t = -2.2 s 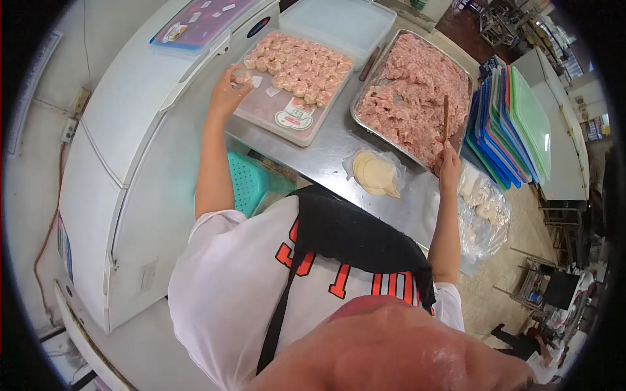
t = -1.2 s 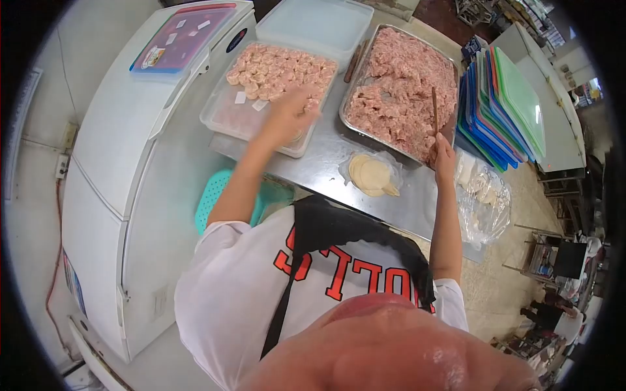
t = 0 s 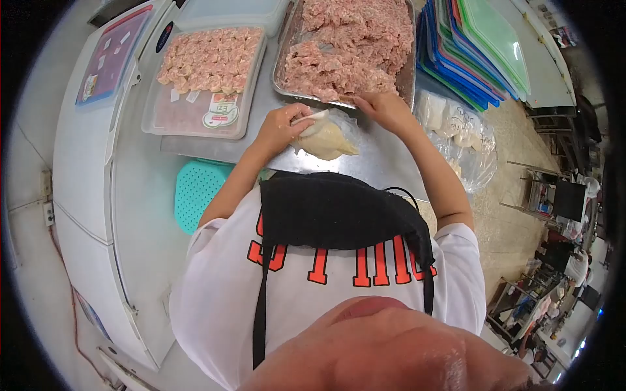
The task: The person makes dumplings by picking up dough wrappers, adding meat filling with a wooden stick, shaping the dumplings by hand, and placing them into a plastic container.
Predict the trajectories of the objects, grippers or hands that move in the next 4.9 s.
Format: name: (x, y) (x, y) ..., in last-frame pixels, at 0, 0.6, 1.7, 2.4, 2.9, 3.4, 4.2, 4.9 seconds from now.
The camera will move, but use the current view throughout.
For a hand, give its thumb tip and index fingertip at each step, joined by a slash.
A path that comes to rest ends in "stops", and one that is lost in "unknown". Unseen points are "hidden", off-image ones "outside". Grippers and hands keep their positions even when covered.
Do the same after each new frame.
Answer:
wooden spreading stick: (344, 99) (334, 99) (347, 71) (346, 87) (358, 61) (361, 84) (356, 102) (351, 100)
dough wrapper / meat dumpling: (311, 117) (304, 126) (279, 67) (311, 64) (293, 55) (324, 71) (322, 81) (294, 63)
left hand: (311, 119)/(307, 112) (301, 117)/(310, 112) (265, 54)/(276, 52) (274, 37)/(309, 40) (274, 35)/(295, 34) (339, 87)/(345, 62) (339, 106)/(339, 83) (314, 77)/(311, 35)
right hand: (359, 99)/(366, 102) (346, 98)/(360, 103) (358, 78)/(358, 87) (366, 94)/(366, 83) (376, 77)/(374, 65) (387, 99)/(385, 85) (375, 107)/(375, 99) (372, 96)/(383, 105)

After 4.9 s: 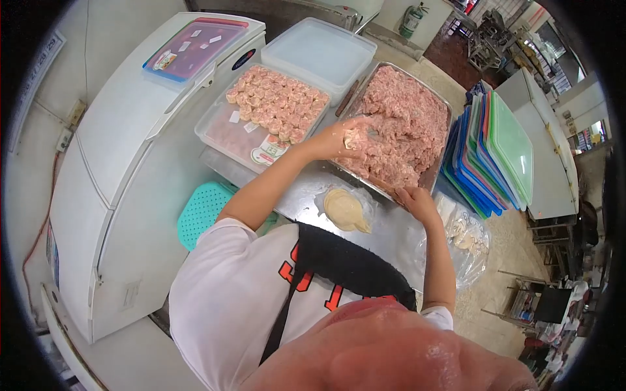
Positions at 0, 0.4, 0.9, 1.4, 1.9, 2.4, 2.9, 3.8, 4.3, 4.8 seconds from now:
wooden spreading stick: (381, 185) (398, 176) (393, 193) stops
dough wrapper / meat dumpling: (353, 140) (362, 160) (372, 173) stops
left hand: (364, 157)/(373, 122) (369, 181)/(380, 153) (376, 195)/(385, 171) (377, 197)/(383, 176) (376, 199)/(384, 180) (379, 201)/(383, 180) (378, 206)/(383, 183) (378, 203)/(387, 186) (379, 200)/(382, 182) (380, 200)/(380, 179)
right hand: (399, 187)/(405, 196) (414, 189)/(407, 189) (408, 203)/(409, 196) (407, 206)/(408, 199) (405, 211)/(407, 203) stops

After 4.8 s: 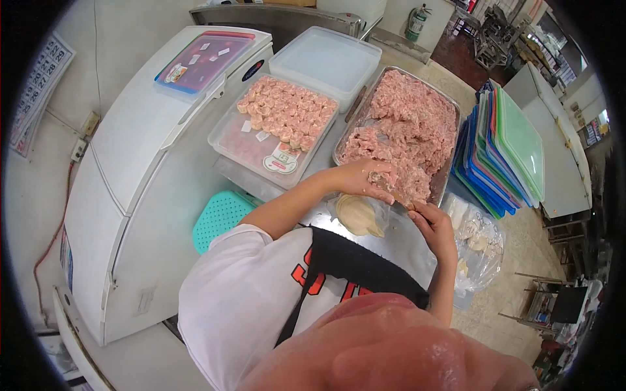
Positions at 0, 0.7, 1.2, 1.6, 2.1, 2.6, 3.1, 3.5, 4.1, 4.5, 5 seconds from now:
wooden spreading stick: (398, 196) (391, 195) (392, 185) (416, 163) (414, 175) (537, 158) (404, 168) (398, 178) (404, 178) (399, 179) (416, 169)
dough wrapper / meat dumpling: (378, 179) (370, 176) (373, 166) (376, 154) (381, 154) (390, 157) (371, 153) (377, 159) (382, 160) (381, 163) (376, 162)
left hand: (389, 202)/(388, 181) (378, 197)/(385, 182) (376, 186)/(382, 168) (381, 168)/(383, 149) (386, 174)/(390, 155) (398, 174)/(401, 147) (381, 169)/(381, 148) (387, 179)/(391, 158) (391, 181)/(397, 156) (391, 182)/(395, 162) (383, 182)/(387, 156)
right hand: (412, 212)/(413, 204) (406, 211)/(408, 203) (408, 200)/(410, 193) (439, 189)/(439, 179) (439, 193)/(442, 183) (527, 184)/(513, 173) (422, 194)/(425, 185) (418, 195)/(417, 184) (430, 199)/(430, 188) (425, 201)/(428, 189) (439, 193)/(437, 184)

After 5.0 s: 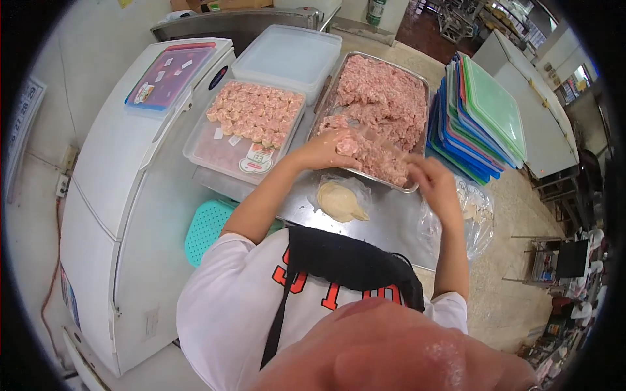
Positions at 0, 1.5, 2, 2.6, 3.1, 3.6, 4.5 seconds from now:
wooden spreading stick: (386, 147) (354, 151) (387, 132) (362, 151) (332, 158) (351, 149) (365, 146)
dough wrapper / meat dumpling: (346, 147) (306, 114) (335, 124) (315, 105) (293, 146) (328, 140) (332, 133)
left hand: (356, 165)/(357, 139) (283, 102)/(314, 103) (344, 128)/(341, 116) (336, 114)/(331, 107) (308, 154)/(299, 147) (342, 151)/(340, 136) (345, 145)/(345, 122)
right hand: (414, 166)/(411, 158) (362, 153)/(375, 156) (405, 149)/(402, 159) (386, 161)/(386, 154) (355, 158)/(361, 161) (377, 161)/(375, 154) (389, 166)/(391, 155)

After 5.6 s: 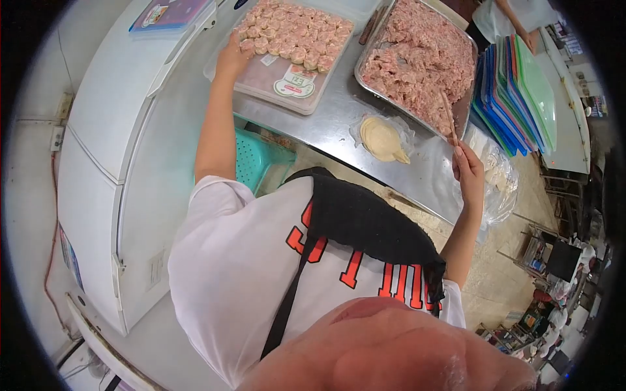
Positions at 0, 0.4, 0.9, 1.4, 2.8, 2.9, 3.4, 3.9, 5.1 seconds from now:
wooden spreading stick: (450, 119) (464, 149) (434, 110) (423, 106) (407, 86) (399, 66) (417, 92) (443, 101) (477, 111)
dough wrapper / meat dumpling: hidden hidden hidden (385, 138) (366, 118) (366, 118) (383, 108) (426, 84) (461, 92)
left hand: (251, 45)/(234, 28) (252, 45)/(243, 24) (277, 45)/(277, 25) (386, 148)/(392, 138) (368, 118)/(374, 113) (367, 119)/(374, 116) (381, 90)/(387, 92) (415, 43)/(434, 57) (468, 111)/(476, 69)
right hand: (457, 146)/(450, 138) (470, 157)/(463, 148) (450, 132)/(442, 135) (443, 127)/(438, 129) (430, 92)/(434, 95) (424, 73)/(426, 75) (429, 99)/(425, 110) (449, 119)/(449, 109) (491, 143)/(484, 130)

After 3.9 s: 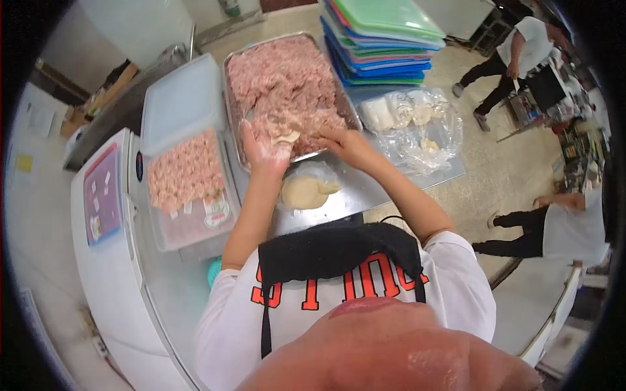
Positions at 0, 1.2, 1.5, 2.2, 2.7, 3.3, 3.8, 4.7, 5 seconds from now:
wooden spreading stick: (306, 130) (328, 115) (345, 127) (321, 113) (305, 125) (306, 127) (318, 136) (267, 167) (290, 156)
dough wrapper / meat dumpling: (284, 133) (298, 123) (305, 135) (281, 139) (276, 132) (282, 129) (293, 139) (184, 208) (157, 220)
left hand: (245, 117)/(270, 105) (317, 129)/(292, 88) (321, 138)/(300, 115) (300, 137)/(284, 120) (289, 137)/(281, 124) (303, 132)/(294, 120) (308, 144)/(297, 122) (197, 213)/(183, 201) (161, 220)/(143, 213)
right hand: (323, 139)/(318, 129) (365, 125)/(353, 117) (373, 132)/(359, 125) (352, 115)/(345, 110) (329, 130)/(322, 119) (344, 129)/(337, 121) (352, 137)/(341, 132) (291, 170)/(285, 160) (307, 170)/(304, 160)

